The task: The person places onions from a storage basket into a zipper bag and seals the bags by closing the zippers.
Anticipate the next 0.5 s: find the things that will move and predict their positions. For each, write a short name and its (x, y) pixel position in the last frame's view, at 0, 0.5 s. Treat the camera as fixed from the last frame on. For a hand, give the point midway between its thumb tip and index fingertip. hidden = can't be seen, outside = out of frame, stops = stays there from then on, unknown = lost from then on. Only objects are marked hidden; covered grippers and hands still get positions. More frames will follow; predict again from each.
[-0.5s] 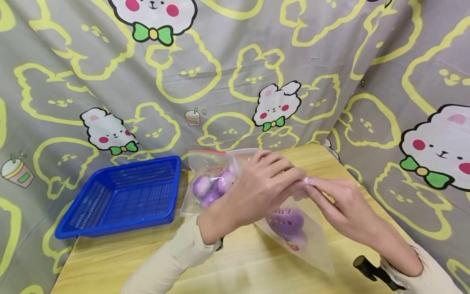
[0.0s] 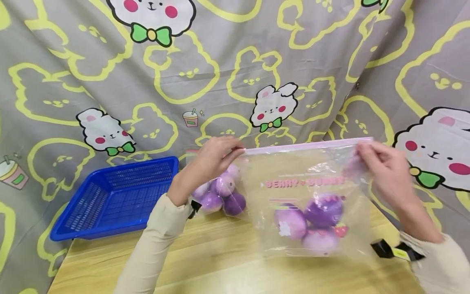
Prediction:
clear zipper bag with pale pink zipper, holding three onions: (308, 201) (286, 188)
left hand: (247, 152) (221, 193)
right hand: (356, 150) (305, 146)

